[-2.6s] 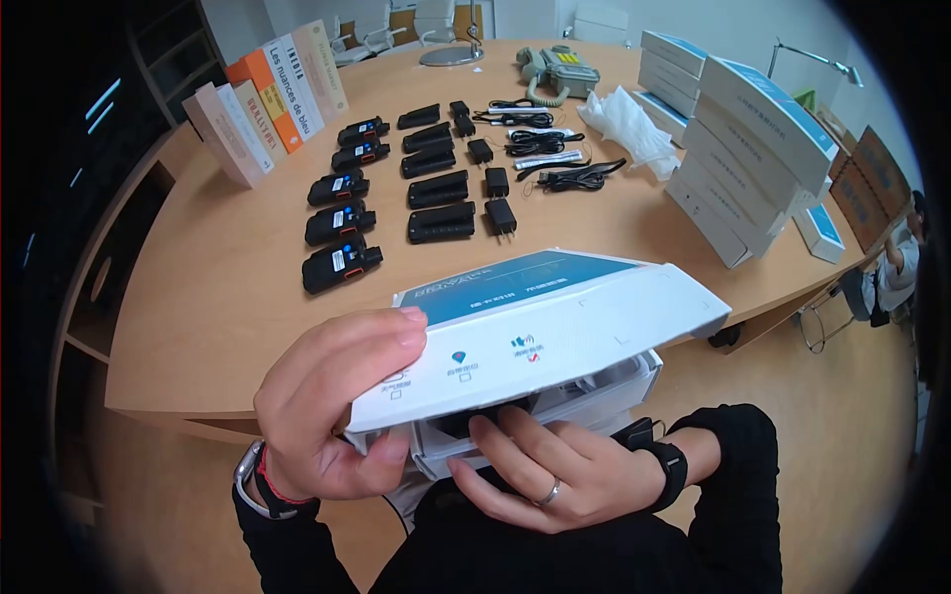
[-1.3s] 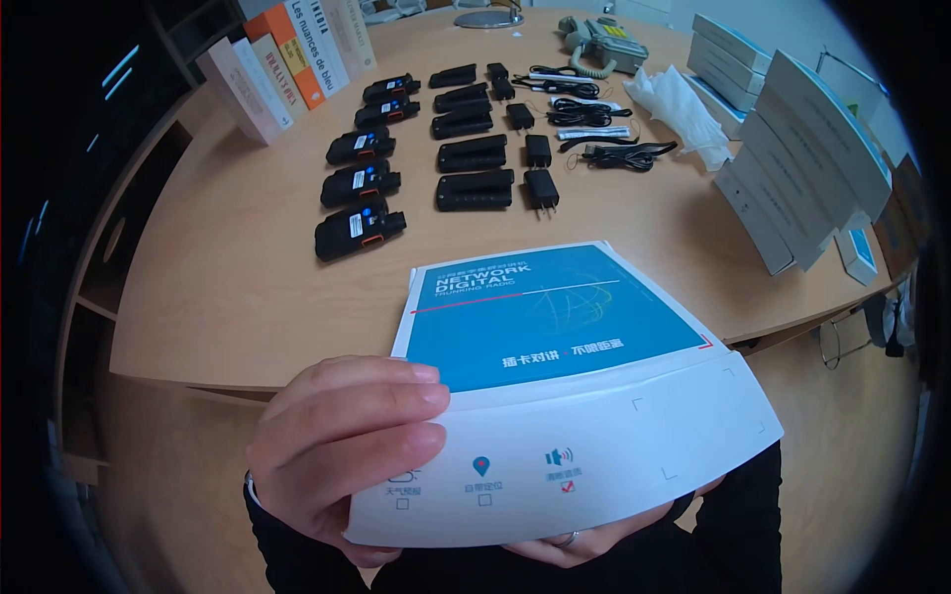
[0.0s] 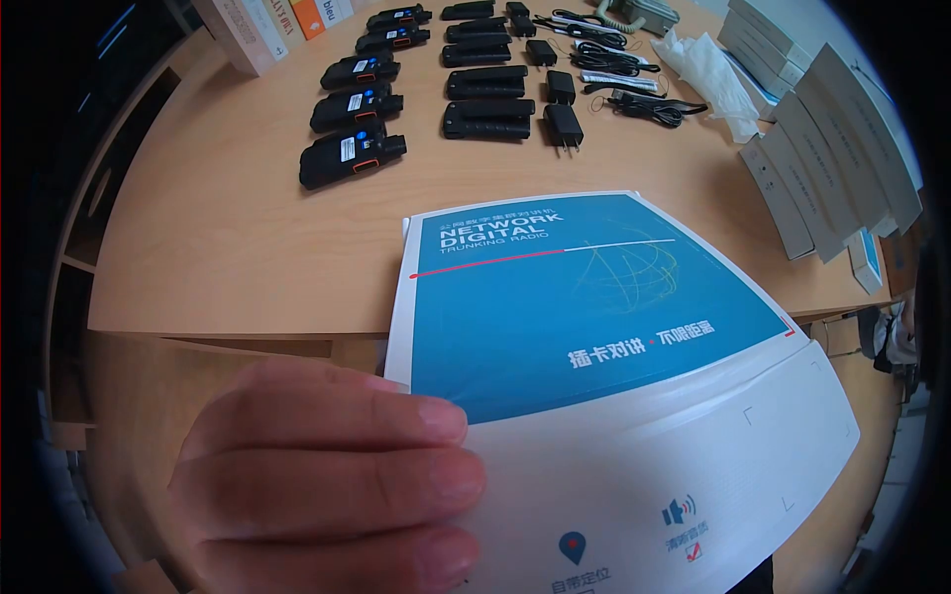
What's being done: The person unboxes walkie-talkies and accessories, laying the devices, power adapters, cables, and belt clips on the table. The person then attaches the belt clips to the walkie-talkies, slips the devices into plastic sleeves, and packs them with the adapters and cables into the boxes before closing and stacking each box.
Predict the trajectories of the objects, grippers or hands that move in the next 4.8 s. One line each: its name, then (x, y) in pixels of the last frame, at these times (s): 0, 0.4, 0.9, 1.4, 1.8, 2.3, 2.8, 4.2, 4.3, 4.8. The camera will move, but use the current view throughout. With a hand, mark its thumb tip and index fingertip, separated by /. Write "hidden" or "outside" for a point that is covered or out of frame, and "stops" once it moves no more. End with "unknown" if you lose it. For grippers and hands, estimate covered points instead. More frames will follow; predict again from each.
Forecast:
white and blue walkie-talkie box: (587, 334) (574, 314) (586, 296) (588, 269) (598, 272) (576, 281) (557, 269) (546, 280) (541, 273) (531, 271)
left hand: (453, 582)/(403, 536) (476, 566)/(401, 419) (474, 510)/(477, 439) (478, 513)/(499, 419) (430, 505)/(481, 389) (439, 509)/(499, 403) (428, 512)/(485, 389) (445, 424)/(476, 413) (438, 410)/(473, 403) (427, 399)/(435, 379)
right hand: (533, 504)/(510, 491) (526, 510)/(511, 490) (539, 484)/(493, 469) (540, 437)/(504, 419) (596, 397)/(573, 362) (522, 371)/(498, 355) (553, 376)/(516, 348) (660, 382)/(679, 349) (648, 378)/(664, 349) (630, 350)/(688, 292)

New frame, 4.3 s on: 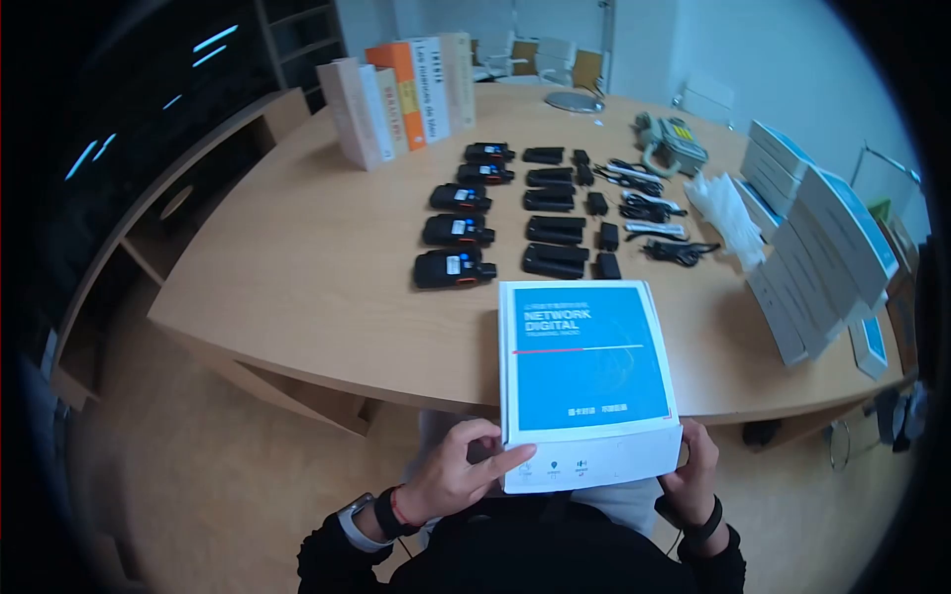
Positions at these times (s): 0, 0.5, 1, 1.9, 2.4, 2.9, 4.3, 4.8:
white and blue walkie-talkie box: (584, 371) (576, 368) (570, 365) (608, 323) (582, 280) (583, 295) (823, 487) (895, 352)
left hand: (499, 460)/(531, 448) (492, 450)/(511, 425) (480, 439)/(493, 393) (537, 374)/(486, 258) (527, 299)/(471, 190) (521, 288)/(482, 197) (632, 510)/(706, 498) (560, 407)/(575, 370)
right hand: (654, 453)/(667, 430) (641, 431)/(682, 385) (616, 442)/(662, 400) (713, 310)/(703, 295) (704, 258)/(695, 225) (686, 275)/(688, 237) (809, 543)/(847, 524) (904, 380)/(910, 369)

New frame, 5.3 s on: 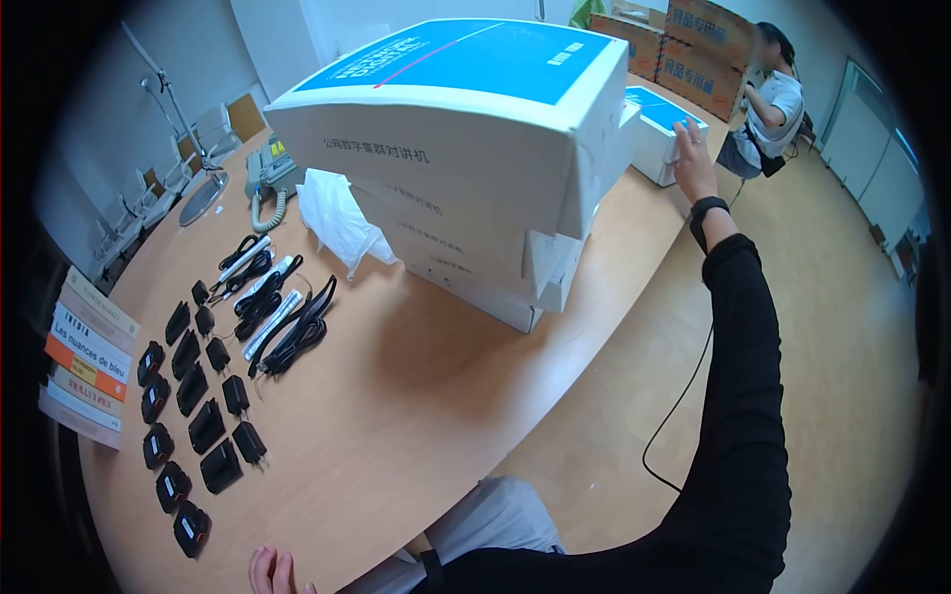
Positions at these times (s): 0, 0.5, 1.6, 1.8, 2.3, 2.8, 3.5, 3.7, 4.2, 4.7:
white and blue walkie-talkie box: (657, 122) hidden (662, 153) stops
left hand: (308, 583)/(286, 557) (300, 592)/(281, 570) (177, 549)/(168, 536) (180, 550)/(168, 535) (174, 548)/(171, 535) (161, 522)/(163, 512) (185, 536)/(186, 528) (189, 538)/(189, 529) (190, 541)/(189, 529) (175, 536)/(160, 516)
right hand: (685, 149)/(677, 123) (691, 220)/(695, 200) (186, 396)/(184, 395) (195, 381)/(193, 378) (198, 384)/(195, 384) (199, 389)/(198, 383) (507, 289)/(587, 100) (516, 232)/(520, 44) (546, 215)/(511, 92) (264, 554)/(241, 555)

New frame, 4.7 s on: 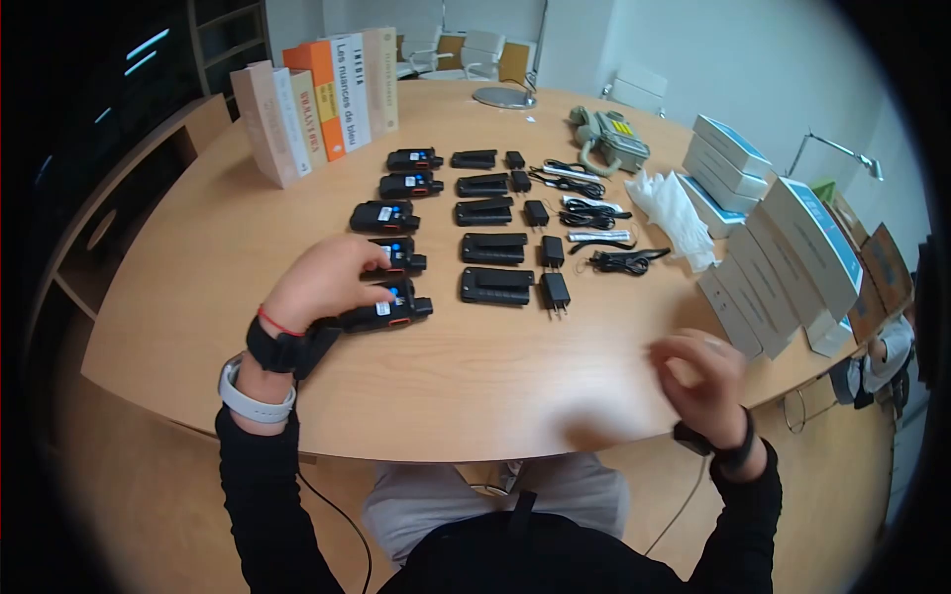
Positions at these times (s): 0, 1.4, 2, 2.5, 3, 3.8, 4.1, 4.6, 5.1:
black walkie-talkie: (383, 307) (396, 242) (420, 259) (419, 271) (417, 271) (416, 272) (415, 271) (414, 271) (433, 285)
black back cover with belt clip: (496, 287) (488, 340) (486, 302) (477, 321) (469, 328) (450, 336) (451, 337) (450, 337) (458, 321)
left hand: (386, 296)/(380, 265) (396, 222)/(419, 221) (390, 223)/(422, 223) (406, 235)/(400, 209) (405, 235)/(408, 206) (391, 241)/(405, 198) (390, 242)/(401, 199) (400, 247)/(402, 198) (420, 258)/(423, 215)
right hand: (658, 363)/(657, 350) (489, 330)/(479, 314) (483, 277)/(471, 243) (470, 297)/(460, 258) (465, 310)/(460, 261) (454, 333)/(454, 275) (456, 332)/(452, 277) (456, 326)/(455, 278) (464, 303)/(462, 257)

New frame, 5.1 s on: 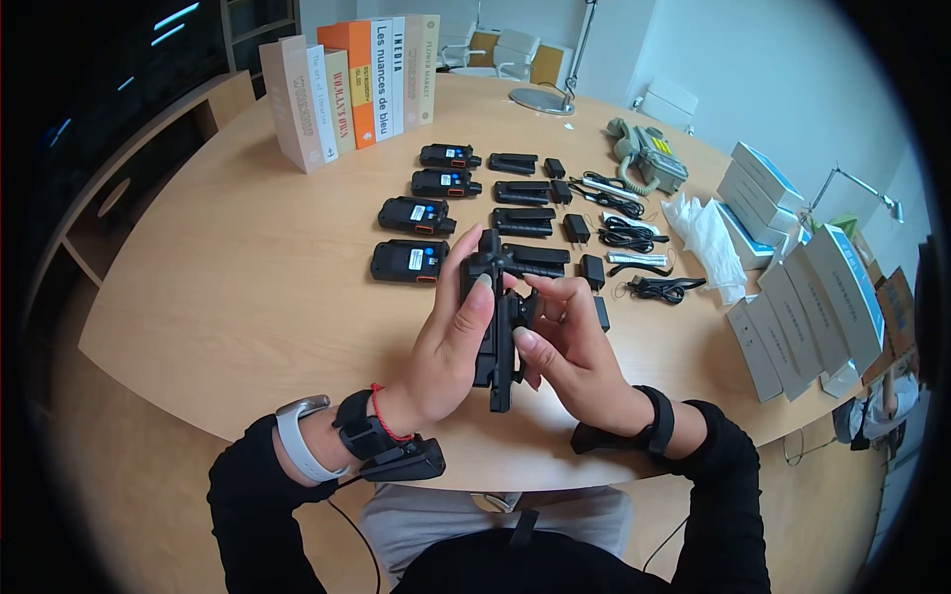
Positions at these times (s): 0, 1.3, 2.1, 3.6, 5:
black walkie-talkie: (486, 312) (504, 314) (463, 284) (468, 296) (467, 311)
black back cover with belt clip: (505, 350) (528, 321) (510, 362) (500, 372) (489, 400)
left hand: (478, 282)/(477, 227) (498, 280)/(507, 246) (432, 237)/(456, 206) (442, 261)/(463, 215) (451, 341)/(464, 228)
right hand: (518, 335)/(518, 281) (536, 302)/(540, 255) (516, 348)/(512, 288) (507, 372)/(512, 312) (492, 428)/(516, 358)

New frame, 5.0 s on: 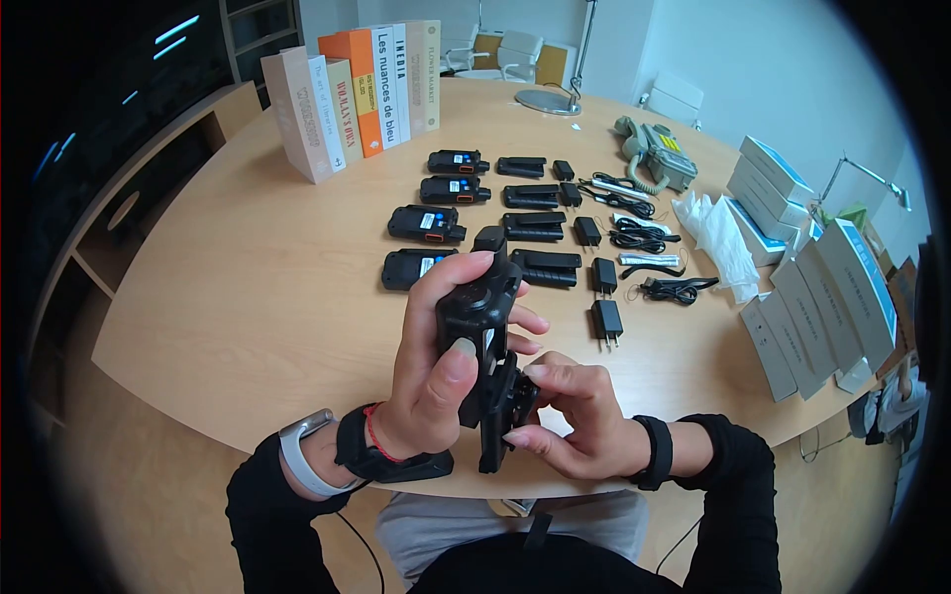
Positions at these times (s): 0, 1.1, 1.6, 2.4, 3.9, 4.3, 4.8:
black walkie-talkie: (475, 327) (484, 323) (499, 335) (510, 346) (517, 322) (518, 323) (514, 315)
black back cover with belt clip: (501, 411) (508, 390) (520, 371) (529, 358) (541, 328) (542, 327) (537, 317)
left hand: (459, 359)/(471, 241) (461, 294)/(487, 236) (487, 302)/(507, 255) (507, 303)/(523, 271) (549, 395)/(527, 249) (548, 390)/(532, 253) (554, 383)/(518, 252)
right hand: (505, 439)/(527, 371) (519, 391)/(535, 329) (533, 361)/(541, 300) (542, 344)/(553, 293) (559, 305)/(557, 278) (559, 305)/(553, 277) (557, 293)/(550, 269)

